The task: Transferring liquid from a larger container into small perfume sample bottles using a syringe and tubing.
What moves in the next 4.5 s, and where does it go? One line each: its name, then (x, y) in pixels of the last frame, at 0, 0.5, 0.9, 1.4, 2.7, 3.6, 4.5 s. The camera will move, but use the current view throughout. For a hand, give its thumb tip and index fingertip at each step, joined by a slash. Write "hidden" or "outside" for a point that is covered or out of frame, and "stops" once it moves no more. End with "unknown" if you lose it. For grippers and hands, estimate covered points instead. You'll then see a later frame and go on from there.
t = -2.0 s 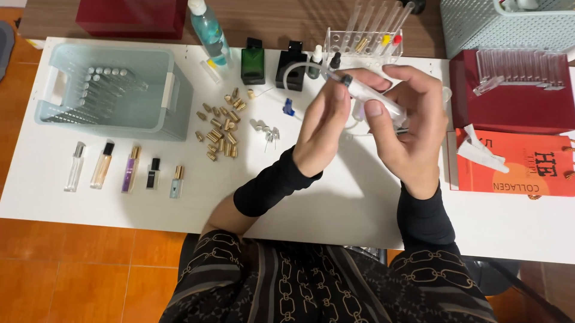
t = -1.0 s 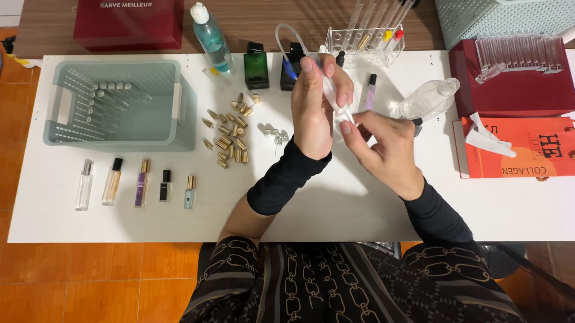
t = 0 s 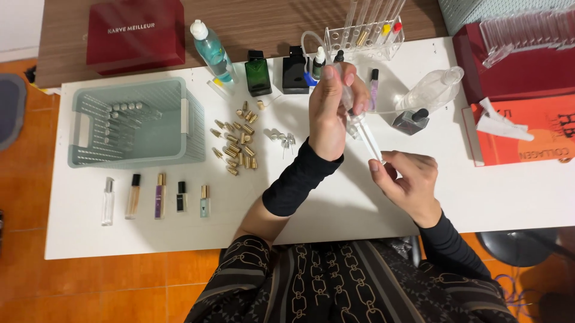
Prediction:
large plastic syringe: (355, 117) (360, 118) (376, 114) (445, 141) (424, 71) (426, 79) (409, 92)
clear tubing with blue clamp: (310, 79) (317, 78) (312, 81) (315, 136) (322, 187) (311, 176) (312, 174)
left hand: (326, 69)/(350, 87) (335, 66)/(357, 93) (347, 67)/(384, 82) (387, 139)/(404, 130) (332, 108)/(340, 107) (332, 112)/(337, 110) (329, 119)/(327, 114)
right hand: (372, 159)/(379, 161) (371, 162)/(381, 168) (375, 167)/(412, 147) (435, 145)/(434, 120) (429, 64)/(427, 62) (525, 63)/(440, 90) (496, 72)/(426, 107)

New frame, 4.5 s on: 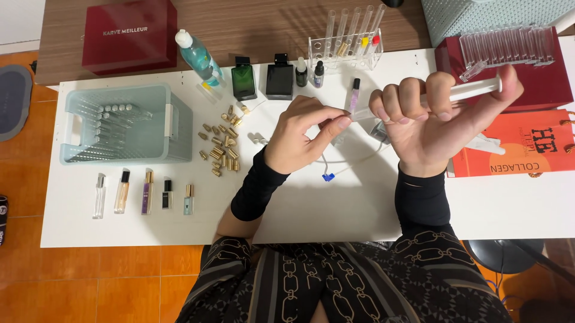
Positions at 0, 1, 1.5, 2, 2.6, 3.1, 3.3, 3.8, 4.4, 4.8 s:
large plastic syringe: (427, 99) (423, 114) (429, 103) (417, 81) (429, 109) (450, 121) (377, 138) (324, 153) (349, 132) (348, 130)
clear tubing with blue clamp: (328, 177) (316, 173) (318, 174) (322, 173) (325, 182) (315, 174) (305, 162) (308, 148) (328, 119) (320, 109)
left hand: (347, 124)/(344, 118) (340, 130)/(337, 126) (344, 128)/(344, 124) (344, 112)/(351, 116) (351, 134)/(357, 139) (307, 114)/(318, 121) (263, 95)/(276, 106) (175, 95)/(195, 91) (317, 119)/(318, 105) (310, 107)/(308, 71)
right hand: (515, 82)/(444, 114) (527, 112)/(429, 139) (518, 92)/(439, 119) (485, 54)/(433, 95) (514, 82)/(446, 116) (547, 144)/(442, 142) (358, 159)/(355, 133) (317, 167)/(312, 149) (355, 138)/(331, 119) (356, 133)/(326, 108)

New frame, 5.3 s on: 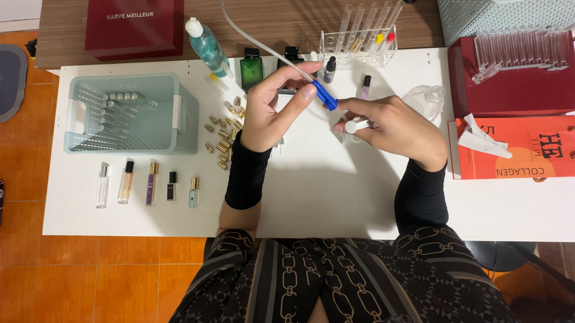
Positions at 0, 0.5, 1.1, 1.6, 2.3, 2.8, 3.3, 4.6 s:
large plastic syringe: (358, 125) (368, 118) (368, 121) (366, 122) (387, 122) (549, 100) (529, 108) (535, 98)
clear tubing with blue clamp: (324, 95) (330, 102) (332, 102) (332, 113) (349, 140) (332, 176) (327, 186) (350, 155)
left hand: (312, 89)/(318, 71) (318, 94)/(323, 88) (319, 97)/(323, 87) (326, 106)/(328, 99) (332, 133)/(335, 126) (318, 170)/(327, 164) (313, 179)/(319, 172) (326, 146)/(322, 118)
right hand: (360, 128)/(338, 108) (338, 120)/(337, 97) (338, 120)/(337, 102) (333, 124)/(336, 112) (357, 138)/(358, 113) (517, 93)/(512, 84) (496, 99)/(497, 95) (502, 88)/(500, 83)

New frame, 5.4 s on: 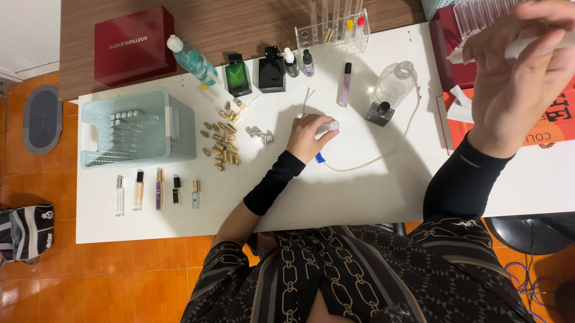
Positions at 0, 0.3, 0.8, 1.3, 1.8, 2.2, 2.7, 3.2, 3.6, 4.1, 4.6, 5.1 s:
large plastic syringe: (521, 47) (518, 41) (471, 34) (481, 32) (508, 28) (496, 49) (431, 61) (384, 71) (370, 80) (368, 84) (365, 87) (362, 92)
small clear glass bottle: (327, 128) (332, 101) (289, 97) (275, 103) (284, 101) (301, 114) (314, 118) (321, 125) stops
left hand: (337, 133)/(332, 122) (337, 111)/(330, 98) (296, 109)/(286, 92) (283, 115)/(271, 97) (290, 110)/(281, 96) (306, 125)/(298, 107) (317, 131)/(311, 114) (324, 137)/(318, 118) (325, 139)/(320, 120) stops
right hand: (537, 23)/(505, 36) (564, 27)/(507, 51) (555, 10)/(490, 50) (547, 14)/(491, 59) (540, 13)/(514, 27) (478, 58)/(546, 8) (423, 79)/(509, 27) (376, 74)/(430, 29) (361, 80)/(411, 34) (355, 84)/(404, 38) (356, 85)/(396, 51) (357, 88)/(389, 65)

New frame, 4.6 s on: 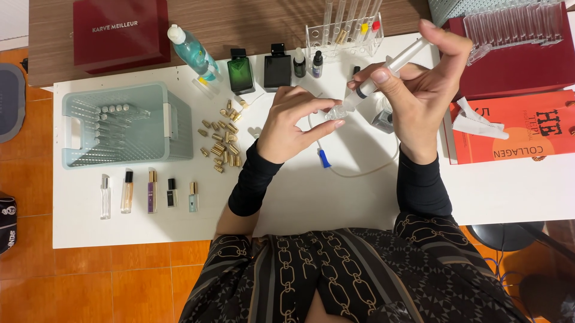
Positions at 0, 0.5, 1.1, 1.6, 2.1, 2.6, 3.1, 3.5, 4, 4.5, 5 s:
large plastic syringe: (386, 71) (382, 77) (373, 87) (376, 86) (491, 75) (505, 60) (508, 62) (505, 64) (500, 64) (504, 56) (485, 41)
clear tubing with blue clamp: (323, 159) (323, 159) (323, 159) (323, 159) (323, 159) (323, 159) (323, 159) (323, 159) (323, 159) (323, 159) (306, 142)
small clear glass bottle: (336, 112) (337, 112) (336, 112) (336, 112) (319, 118) (307, 124) (310, 119) stops
left hand: (339, 125)/(336, 106) (339, 124)/(336, 104) (340, 126)/(337, 106) (338, 124)/(335, 105) (324, 127)/(322, 113) (314, 129)/(312, 118) (315, 136)/(310, 110) (304, 130)/(299, 115) (288, 114)/(282, 103) (286, 100)/(282, 88) (290, 93)/(286, 91)
right hand: (377, 69)/(423, 35) (378, 72)/(414, 50) (378, 77)/(402, 71) (376, 87)/(391, 65) (517, 80)/(535, 63) (532, 61)/(555, 40) (544, 60)/(567, 39) (546, 57)/(546, 39) (547, 55)/(526, 77) (540, 39)/(550, 28) (518, 18)/(528, 20)

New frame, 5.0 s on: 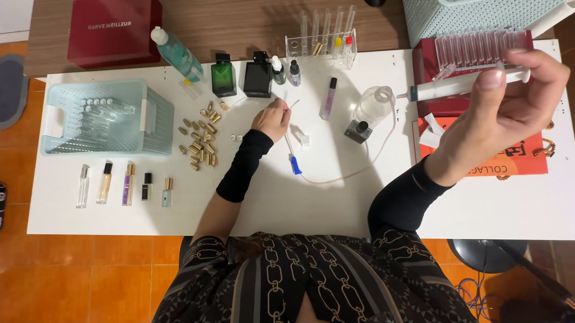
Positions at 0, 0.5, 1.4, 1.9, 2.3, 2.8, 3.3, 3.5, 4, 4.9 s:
large plastic syringe: (465, 84) (408, 89) (337, 117) (325, 126) (327, 123) (327, 122) (317, 126) (317, 128) (318, 130) (342, 116)
clear tubing with blue clamp: (295, 165) (268, 143) (241, 140) (246, 152) (246, 151) (245, 151) (253, 151) (257, 150) (259, 149) (254, 143)
left hand: (288, 113)/(284, 111) (286, 99)/(289, 91) (275, 107)/(277, 97) (285, 121)/(283, 109) (283, 117)/(283, 106) (281, 112)/(280, 104) (275, 108)/(277, 107) (266, 111)/(274, 110) (269, 113)/(276, 109) (275, 105)/(279, 91)
right hand: (494, 68)/(505, 69) (413, 97)/(448, 90) (321, 122)/(325, 100) (314, 129)/(316, 109) (315, 128)/(318, 107) (316, 127)/(317, 106) (306, 129)/(307, 110) (305, 132)/(308, 116) (303, 134)/(308, 117) (328, 119)/(332, 100)

